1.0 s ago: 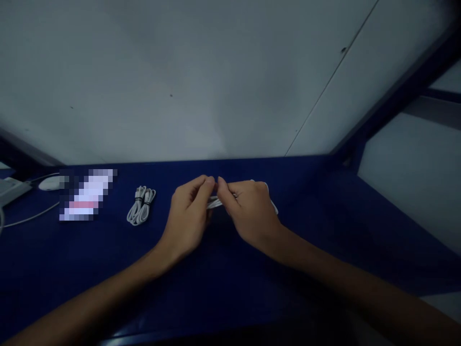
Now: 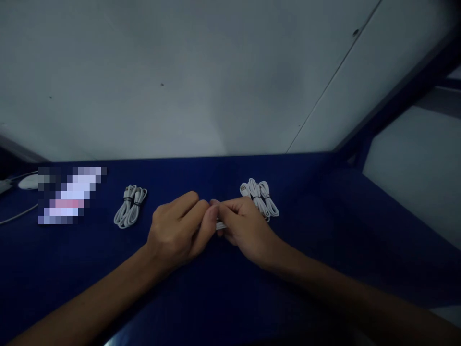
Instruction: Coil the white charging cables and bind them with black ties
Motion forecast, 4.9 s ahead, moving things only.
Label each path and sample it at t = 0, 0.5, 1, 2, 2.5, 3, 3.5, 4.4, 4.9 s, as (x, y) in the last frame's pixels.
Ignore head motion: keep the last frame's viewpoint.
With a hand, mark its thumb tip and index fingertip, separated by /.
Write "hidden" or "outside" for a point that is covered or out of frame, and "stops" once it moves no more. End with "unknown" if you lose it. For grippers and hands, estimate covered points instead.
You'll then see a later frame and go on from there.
white charging cable: (220, 225) (210, 220) (211, 223) (207, 218) (207, 214) (212, 221) (220, 223) (210, 216) (219, 208)
left hand: (210, 205)/(205, 229) (209, 195)/(198, 231) (207, 197)/(197, 227) (204, 190)/(192, 228) (201, 189)/(195, 218) (212, 197)/(200, 230) (214, 204)/(206, 229) (212, 196)/(201, 232) (216, 200)/(210, 223)
right hand: (206, 200)/(219, 232) (214, 207)/(218, 234) (201, 203)/(215, 235) (208, 209)/(216, 228) (209, 205)/(204, 208) (212, 205)/(218, 230) (207, 200)/(222, 236) (214, 204)/(223, 229) (217, 192)/(228, 218)

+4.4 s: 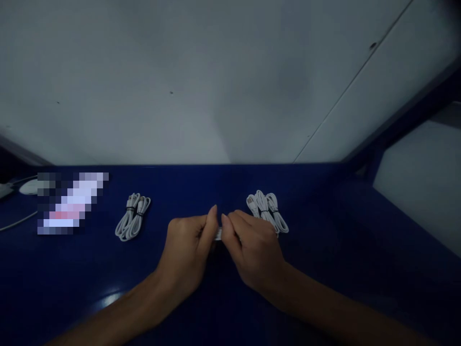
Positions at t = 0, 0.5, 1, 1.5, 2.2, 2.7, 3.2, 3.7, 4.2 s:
white charging cable: (218, 234) (227, 225) (231, 220) (237, 229) (235, 224) (234, 226) (239, 225) (235, 226) (234, 226)
left hand: (220, 211)/(209, 250) (225, 216)/(218, 240) (233, 223)/(230, 243) (239, 225)/(236, 251) (234, 225)/(228, 245) (235, 230)/(227, 249) (234, 230)/(234, 227) (233, 230)/(228, 242) (234, 231)/(231, 242)
right hand: (223, 220)/(232, 248) (226, 206)/(238, 236) (227, 198)/(238, 232) (232, 200)/(246, 230) (230, 200)/(241, 227) (229, 200)/(244, 231) (231, 198)/(247, 233) (228, 201)/(247, 234) (226, 204)/(241, 232)

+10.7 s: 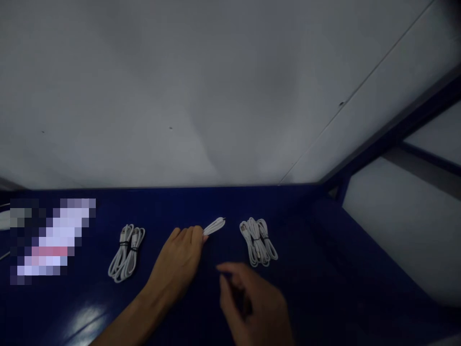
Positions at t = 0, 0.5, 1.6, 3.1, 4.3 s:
white charging cable: (207, 231) (206, 227) (210, 228) (216, 225) (215, 228)
black cable tie: hidden (220, 249) (234, 215) hidden (212, 233)
left hand: (204, 235)/(203, 249) (203, 234)/(201, 247) (209, 235)/(203, 251) (210, 231)/(206, 255) (210, 229)/(212, 253)

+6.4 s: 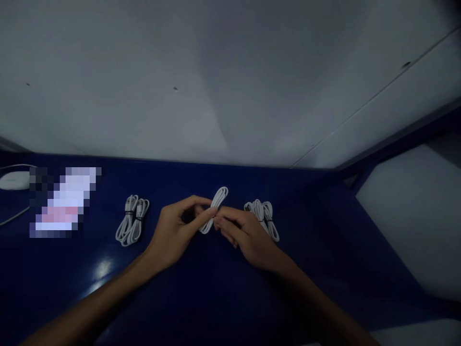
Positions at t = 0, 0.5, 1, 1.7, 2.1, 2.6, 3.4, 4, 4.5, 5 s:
white charging cable: (214, 208) (204, 229) (208, 218) (209, 219) (208, 221) (213, 216) (219, 205) (217, 206) (218, 203) (220, 203)
black cable tie: (211, 215) (207, 224) (211, 213) (212, 215) (211, 215) hidden hidden (212, 209) (213, 206) (215, 205)
right hand: (216, 217)/(219, 236) (213, 224)/(212, 245) (216, 217)/(215, 237) (218, 216)/(219, 237) (216, 215)/(220, 238) (219, 210)/(217, 228) (219, 208)/(220, 227) (216, 212)/(216, 232) (217, 209)/(214, 225) (218, 210)/(219, 227)

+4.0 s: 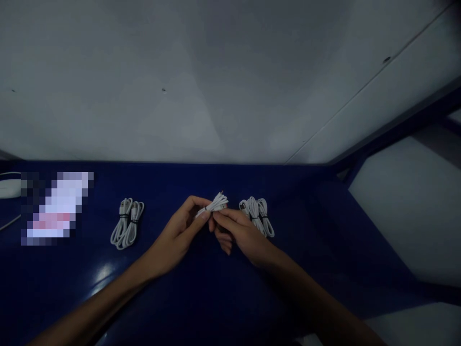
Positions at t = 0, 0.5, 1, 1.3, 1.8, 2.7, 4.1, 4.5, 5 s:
white charging cable: (212, 206) (212, 203) (214, 203) (215, 202) (214, 203) (213, 209) (208, 216) (206, 213) (209, 216)
black cable tie: (207, 209) (208, 206) (209, 205) (210, 205) (210, 205) hidden (213, 212) (211, 214) (214, 217)
left hand: (211, 211)/(216, 209) (209, 208)/(213, 211) (210, 210)/(214, 206) (211, 209)/(217, 204) (210, 209)/(217, 202) (216, 218)/(220, 212) (212, 214)/(219, 211) (211, 217)/(211, 213) (213, 220)/(207, 220)
right hand: (211, 211)/(212, 231) (211, 209)/(209, 225) (212, 210)/(213, 226) (213, 209)/(218, 226) (214, 208)/(214, 225) (215, 210)/(215, 229) (214, 213)/(216, 234) (213, 216)/(210, 233) (217, 222)/(217, 239)

